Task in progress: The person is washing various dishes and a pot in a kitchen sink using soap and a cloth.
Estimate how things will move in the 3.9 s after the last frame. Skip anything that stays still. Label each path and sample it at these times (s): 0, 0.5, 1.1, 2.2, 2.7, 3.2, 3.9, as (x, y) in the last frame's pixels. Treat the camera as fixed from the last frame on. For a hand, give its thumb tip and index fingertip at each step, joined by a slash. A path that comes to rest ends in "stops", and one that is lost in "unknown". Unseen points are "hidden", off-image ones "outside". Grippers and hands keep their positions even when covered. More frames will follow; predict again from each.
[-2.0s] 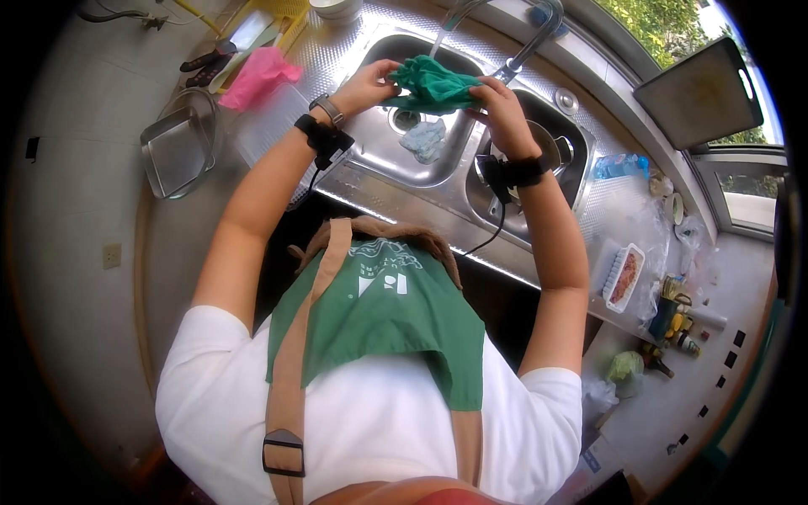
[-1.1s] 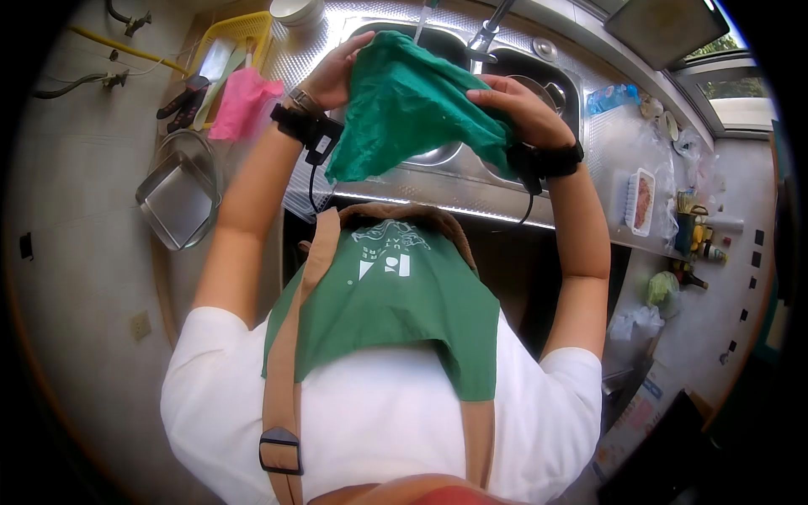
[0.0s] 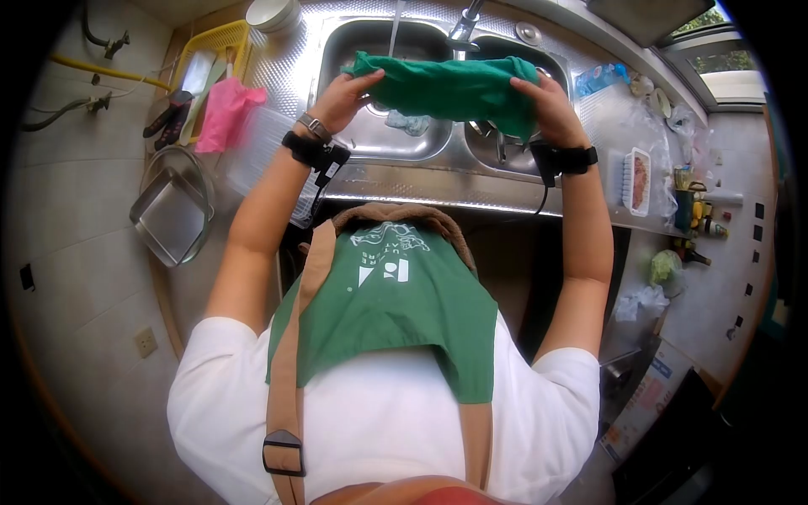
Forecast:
green cloth: (448, 91) (415, 72) (346, 79) (241, 69) stops
large clear ribbed plastic tray: (265, 154) (265, 154) (265, 154) (265, 154) (278, 154) (328, 129) (327, 108)
left hand: (376, 68)/(386, 67) (297, 49)/(314, 43) (333, 60)/(328, 39) (207, 60)/(197, 73) (222, 81)/(217, 82) (284, 145)/(261, 136) (290, 124)/(280, 100)
right hand: (519, 75)/(511, 68) (541, 55)/(531, 53) (351, 79)/(341, 59) (375, 100)/(360, 93) (334, 143)/(334, 134) (399, 134)/(399, 132) (407, 143)/(404, 126)

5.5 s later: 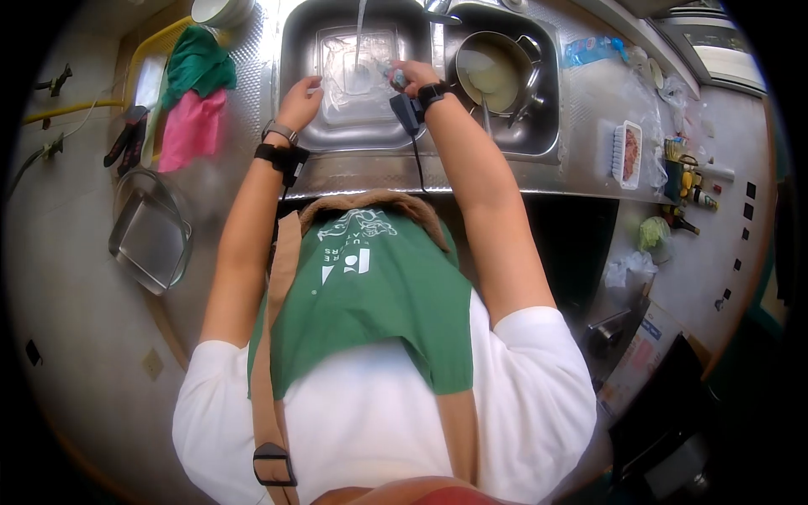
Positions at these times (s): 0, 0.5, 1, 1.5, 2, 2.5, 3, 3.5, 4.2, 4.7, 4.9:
light blue dishcloth: (396, 78) (367, 82) (361, 92) (377, 97) stops
steel two-handled pot: (494, 72) (494, 72) (494, 72) (493, 73) (486, 73) (505, 83) (514, 85) (512, 90) (533, 82) (508, 95) (511, 95)
glass pot lid: (525, 87) (525, 87) (525, 87) (509, 91) (577, 102) (585, 123) stops
steel ladle: (485, 111) (485, 111) (485, 111) (485, 111) (485, 111) (485, 111) (543, 89) (588, 73) (610, 64) (594, 81) (580, 88)
left hand: (320, 89)/(318, 75) (332, 102)/(331, 83) (363, 93)/(362, 78) (462, 110)/(472, 98) (470, 117)/(469, 114) (502, 121)/(499, 116) (532, 89)/(525, 81) (500, 71)/(495, 79) (507, 76)/(493, 89) (513, 116)/(505, 116) (514, 126)/(508, 126)
right hand: (393, 60)/(391, 61) (371, 71)/(374, 81) (458, 59)/(451, 51) (524, 91)/(526, 93) (595, 100)/(594, 99) (589, 122)/(594, 111) (581, 89)/(577, 86) (634, 89)/(628, 84) (636, 79)/(631, 73) (600, 96)/(599, 91) (578, 108)/(578, 101)

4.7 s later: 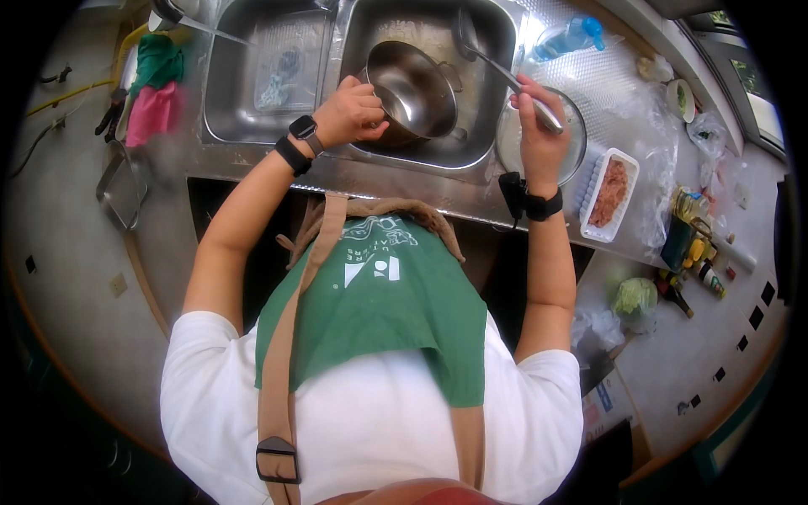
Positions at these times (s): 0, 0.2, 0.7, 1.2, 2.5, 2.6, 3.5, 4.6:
steel two-handled pot: (409, 92) (403, 92) (309, 86) (207, 112) (243, 75) (242, 74) (219, 86) (410, 88)
steel ladle: (502, 72) (485, 83) (445, 84) (385, 66) stops
chrome gooseneck faucet: (164, 9) (164, 9) (164, 9) (164, 9) (164, 9) (164, 9) (201, 40) (299, 6)
left hand: (384, 119)/(363, 120) (373, 133)/(352, 135) (274, 138)/(247, 149) (214, 136)/(195, 154) (203, 95)/(209, 86) (203, 95)/(208, 87) (169, 111)/(170, 107) (330, 100)/(332, 96)
right hand: (519, 96)/(520, 89) (492, 113)/(492, 104) (459, 145)/(451, 134) (418, 94)/(411, 78) (358, 51)/(361, 30) (322, 25)/(325, 0) (198, 1)/(207, 2) (509, 53)/(509, 52)

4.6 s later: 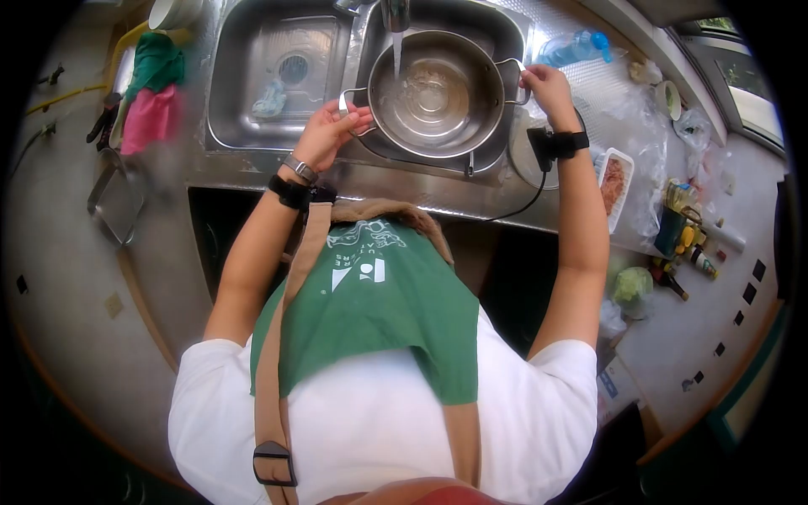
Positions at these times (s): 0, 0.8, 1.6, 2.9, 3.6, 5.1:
steel two-handled pot: (436, 95) (428, 90) (478, 105) (413, 84) stops
blue dish soap bottle: (573, 49) (573, 49) (573, 49) (530, 76) (454, 137) (583, 51)
left hand: (357, 104)/(358, 100) (351, 113)/(355, 111) (398, 156)/(420, 155) (339, 120)/(346, 118) (286, 129)/(291, 125) (358, 42)/(359, 40)
right hand: (524, 64)/(523, 63) (512, 58)/(508, 39) (560, 50)/(546, 32) (539, 73)/(508, 79) (464, 122)/(449, 135) (562, 57)/(590, 58)

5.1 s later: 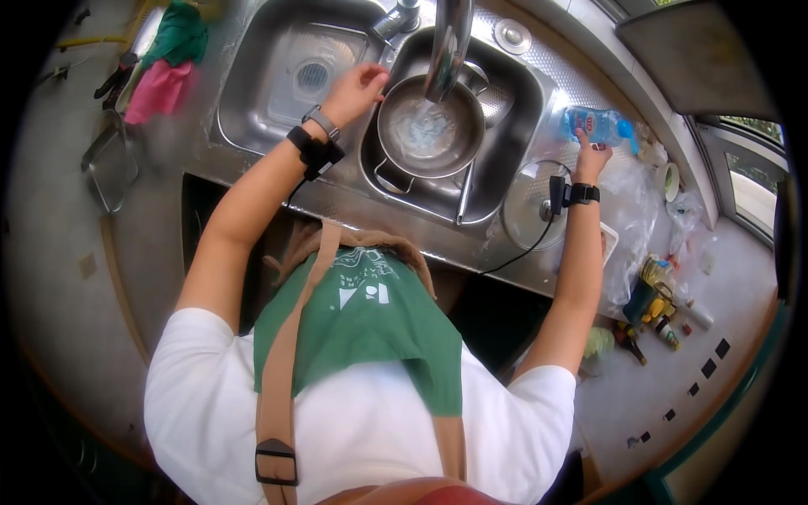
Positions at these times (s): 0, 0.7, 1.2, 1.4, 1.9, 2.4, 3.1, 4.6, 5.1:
small clear plastic container: hidden hidden hidden hidden hidden hidden hidden (305, 83) (325, 54)
light blue dishcloth: (427, 129) (416, 129) (436, 134) (408, 107) (394, 113) (395, 118) (437, 93) (422, 145) (417, 148)
left hand: (387, 77)/(388, 73) (397, 172)/(393, 164) (386, 176)/(386, 178) (385, 181)/(386, 183) (388, 182)/(385, 183) (381, 175)/(384, 175) (381, 179)/(381, 179) (273, 96)/(269, 82) (336, 52)/(354, 34)
right hand: (577, 127)/(603, 133) (417, 142)/(394, 129) (430, 146)/(415, 137) (421, 120)/(398, 104) (398, 121)/(399, 122) (402, 130)/(403, 124) (439, 103)/(443, 104) (431, 141)/(424, 126) (426, 150)/(426, 144)

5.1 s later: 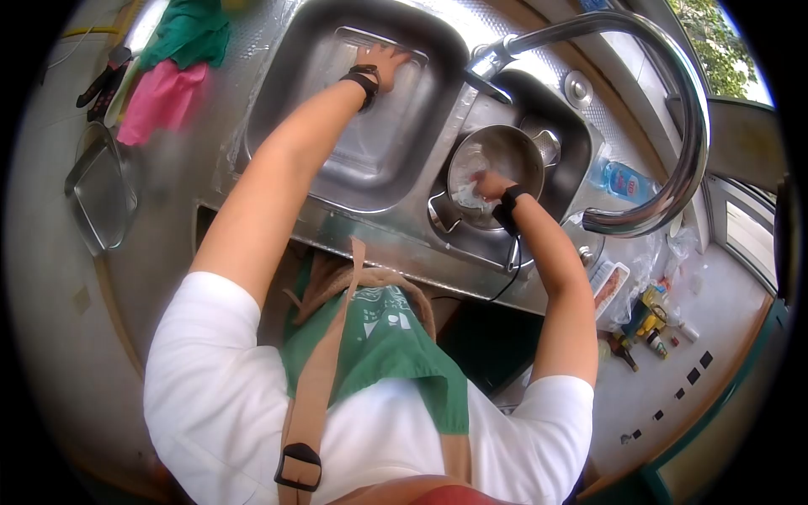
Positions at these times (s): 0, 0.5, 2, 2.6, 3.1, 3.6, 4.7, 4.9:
small clear plastic container: (376, 73) (366, 75) (498, 223) (490, 214) (484, 210) (478, 202) (490, 209) (533, 228)
light blue dishcloth: (471, 192) (467, 181) (471, 194) (452, 174) (450, 192) (462, 159) (498, 220) (551, 221)
left hand: (388, 71)/(409, 53) (380, 69)/(391, 53) (463, 221)/(469, 169) (458, 208)/(456, 157) (457, 183)/(449, 156) (445, 172)/(443, 152) (478, 175)/(480, 146) (502, 208)/(527, 204)
right hand: (476, 191)/(472, 182) (466, 188)/(480, 165) (474, 211)/(480, 180) (456, 183)/(457, 150) (445, 208)/(446, 172) (457, 164)/(469, 145) (510, 227)/(500, 204) (573, 222)/(564, 210)

